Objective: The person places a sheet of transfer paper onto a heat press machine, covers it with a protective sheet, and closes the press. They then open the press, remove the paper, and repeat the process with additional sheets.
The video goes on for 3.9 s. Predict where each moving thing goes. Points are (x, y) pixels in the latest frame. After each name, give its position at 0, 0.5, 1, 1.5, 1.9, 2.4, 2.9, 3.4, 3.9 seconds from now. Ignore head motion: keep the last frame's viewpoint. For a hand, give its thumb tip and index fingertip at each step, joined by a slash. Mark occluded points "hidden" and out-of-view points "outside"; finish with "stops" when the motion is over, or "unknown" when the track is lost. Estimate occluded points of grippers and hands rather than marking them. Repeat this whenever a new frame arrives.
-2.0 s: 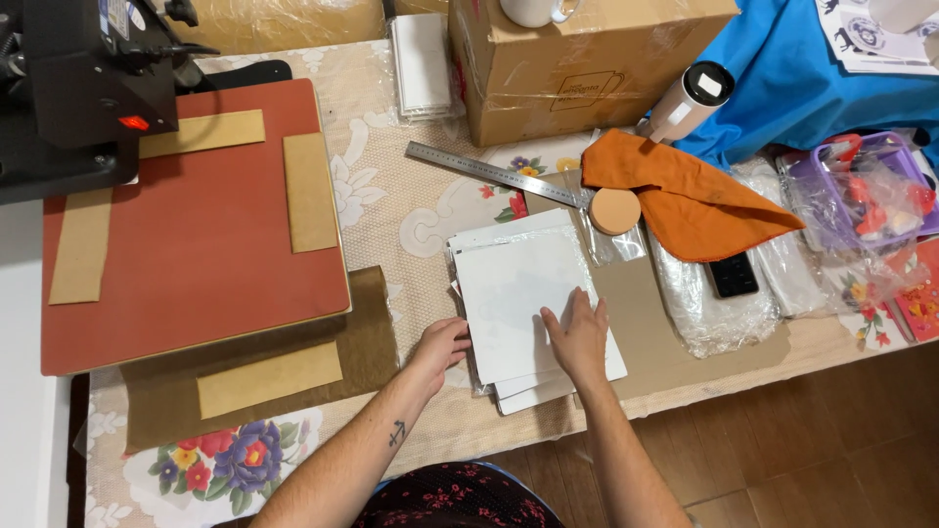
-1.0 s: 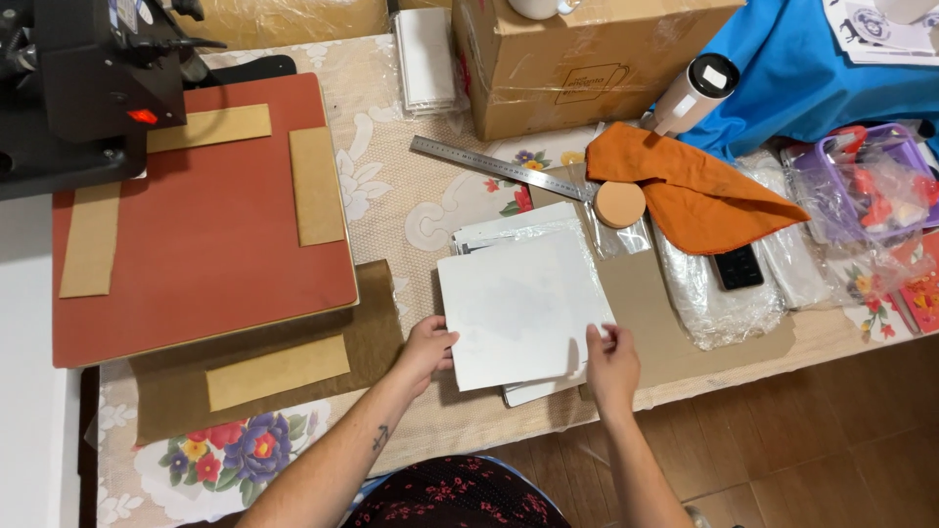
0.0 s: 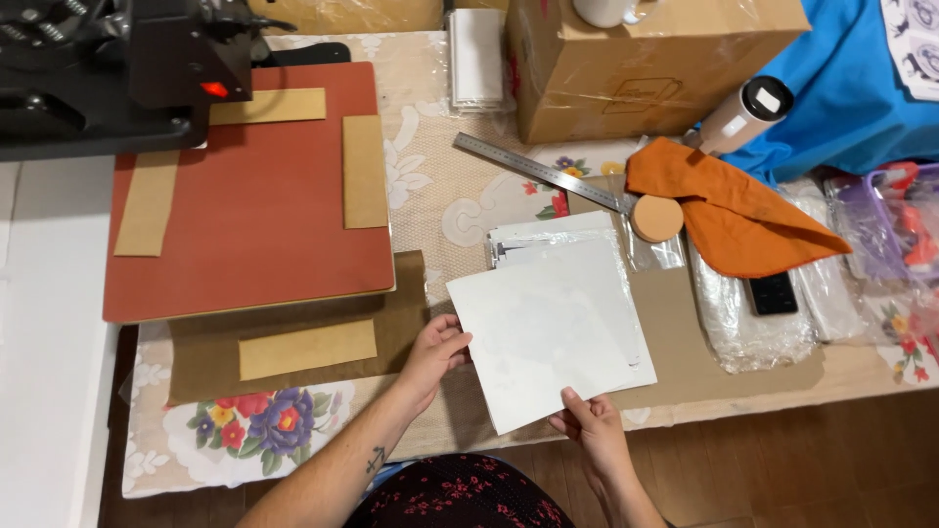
white square transfer sheet: (533, 342) (359, 307) (248, 238) (255, 202) (247, 190) (241, 183) stops
left hand: (471, 336)/(470, 324) (296, 360)/(290, 354) (206, 295)/(199, 294) (197, 259)/(205, 258) (190, 244)/(202, 245) (173, 233)/(202, 235) (176, 238)/(201, 236) (168, 245)/(181, 248) (148, 240)/(103, 217)
right hand: (566, 392)/(580, 405) (413, 324)/(411, 319) (300, 233)/(311, 227) (306, 187)/(325, 175) (307, 168)/(333, 152) (306, 157)/(335, 145) (306, 156)/(334, 143) (306, 156)/(334, 137) (330, 206)/(358, 168)

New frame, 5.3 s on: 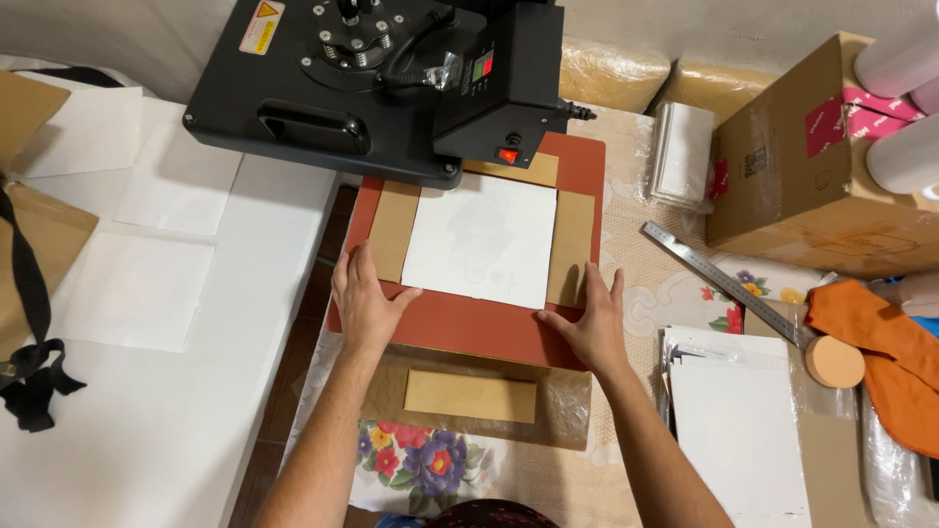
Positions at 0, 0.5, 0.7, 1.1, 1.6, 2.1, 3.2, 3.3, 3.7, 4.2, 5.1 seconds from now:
yellowish cardboard strip: (471, 396) (471, 396) (471, 396) (471, 396) (469, 398) (466, 413) (465, 321) stops
left hand: (418, 293)/(367, 245) (421, 289)/(368, 240) (420, 287)/(369, 237) (398, 319)/(372, 298) (416, 400)/(399, 389) (406, 439)/(388, 405) (405, 322)/(389, 310) (405, 320)/(390, 308) (391, 320)/(382, 305) (241, 382)/(240, 364) (355, 409)/(347, 391)
right hand: (537, 315)/(590, 265) (534, 311)/(585, 260) (534, 309)/(585, 259) (558, 332)/(599, 297) (527, 417)/(536, 406) (541, 453)/(544, 424) (511, 373)/(541, 340) (512, 373)/(541, 340) (508, 363)/(535, 329) (269, 148)/(277, 94) (440, 461)/(429, 430)

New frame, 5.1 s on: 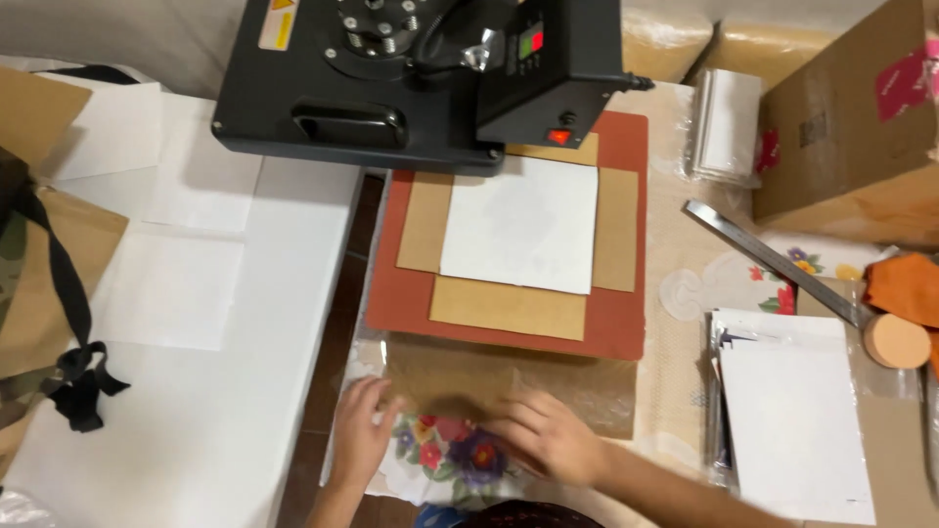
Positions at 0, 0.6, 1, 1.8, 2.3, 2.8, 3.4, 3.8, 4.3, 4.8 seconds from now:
brown glossy protective sheet: (506, 381) (524, 404) (541, 431) (511, 348) (508, 317) (512, 279) (516, 254) (515, 239) (506, 237) (516, 244)
left hand: (399, 400)/(390, 383) (395, 440)/(406, 426) (405, 438)/(411, 430) (382, 292)/(371, 280) (374, 236)/(364, 226) (378, 207)/(369, 201) (378, 216)/(374, 222) (381, 266)/(373, 252) (363, 294)/(348, 295) (361, 316)/(362, 321)
right hand: (497, 454)/(483, 423) (635, 467)/(620, 439) (638, 469)/(643, 435) (647, 265)/(651, 264) (639, 218)/(645, 217) (639, 183)/(645, 183) (641, 137)/(643, 142) (646, 132)/(649, 136) (650, 231)/(665, 232) (634, 358)/(638, 371)

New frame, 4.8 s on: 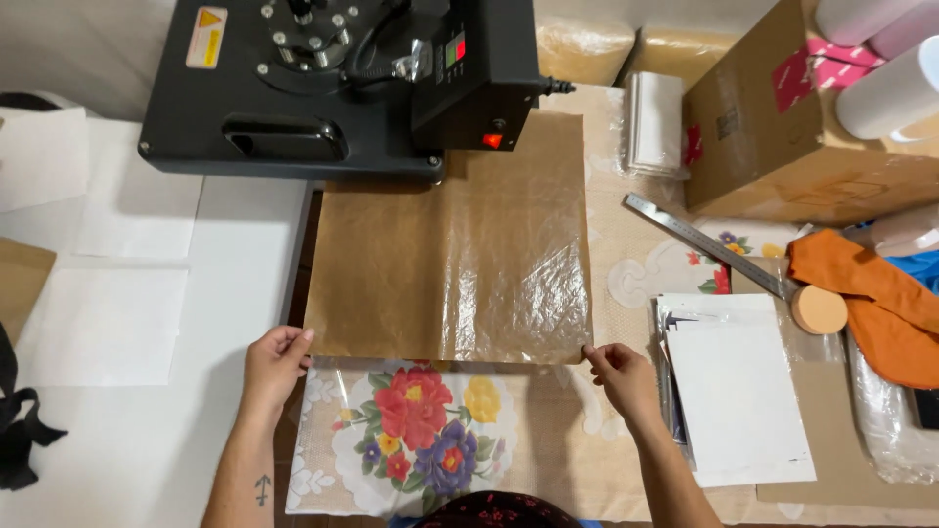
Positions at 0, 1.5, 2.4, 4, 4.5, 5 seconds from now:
brown glossy protective sheet: (452, 245) (457, 350) stops
black swing-away heat press head: (308, 53) (313, 56) (343, 135) (468, 206) stops
left hand: (310, 332)/(312, 337) (283, 427)/(286, 417) (197, 420)/(196, 406) (335, 170)/(311, 112) (335, 173)/(311, 119) (328, 180)/(312, 119)
right hand: (584, 348)/(590, 360) (235, 179)/(230, 120) (339, 240)/(364, 220) unknown

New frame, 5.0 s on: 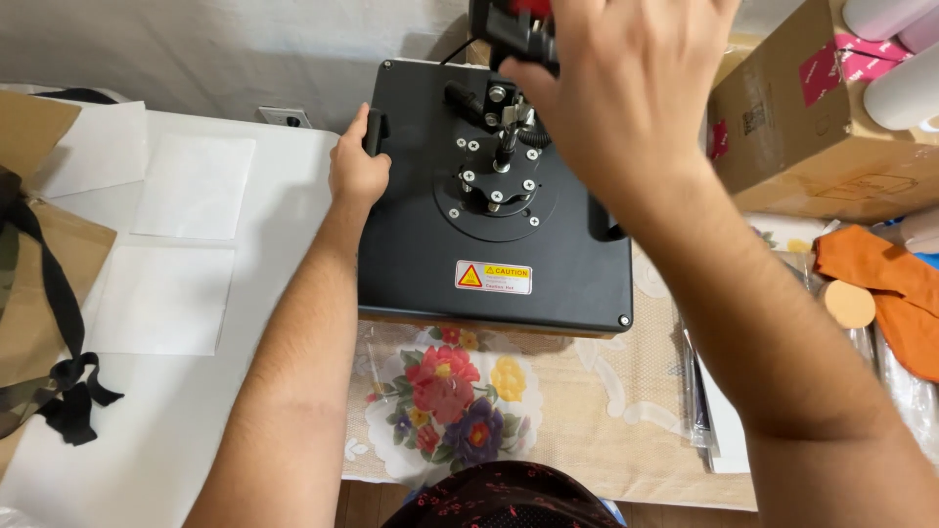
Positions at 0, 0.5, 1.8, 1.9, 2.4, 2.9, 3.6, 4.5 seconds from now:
black swing-away heat press head: (494, 194) (500, 194) (574, 216) (573, 207) (578, 213) (594, 222) (595, 229) (590, 233)
white square transfer sheet: (726, 408) (726, 408) (726, 408) (726, 408) (726, 408) (726, 408) outside outside
left hand: (375, 161)/(363, 104) (379, 169)/(365, 114) (604, 256)/(533, 287) (590, 257)/(519, 289) (555, 240)/(520, 285) (572, 242)/(540, 295) stops

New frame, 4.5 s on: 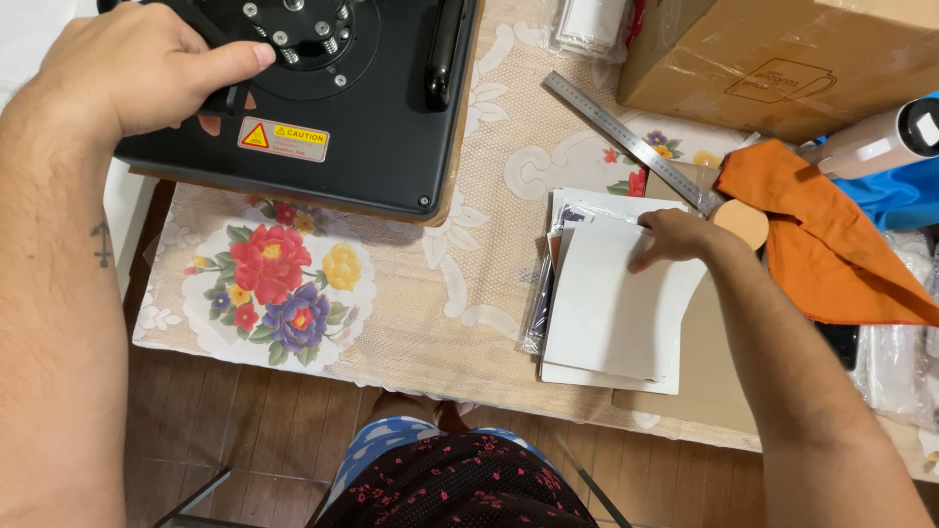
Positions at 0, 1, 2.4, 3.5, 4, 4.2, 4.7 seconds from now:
white square transfer sheet: (624, 298) (474, 340) (363, 307) stops
white square transfer sheet: hidden (600, 320) (611, 303) (448, 302) stops
salmon-pink printed card: hidden hidden (558, 249) (558, 249) (600, 316) (601, 306) (592, 292)
left hand: (267, 50)/(241, 115) (277, 52)/(212, 124) (263, 48)/(243, 112) (266, 45)/(228, 116) (266, 43)/(232, 116) (265, 42)/(235, 110) (260, 45)/(229, 115)
right hand: (633, 271)/(648, 238) (507, 322)/(493, 313) (616, 266)/(628, 237) (479, 246)/(470, 241) (596, 284)/(639, 274) (610, 277)/(625, 278) (594, 258)/(601, 207)

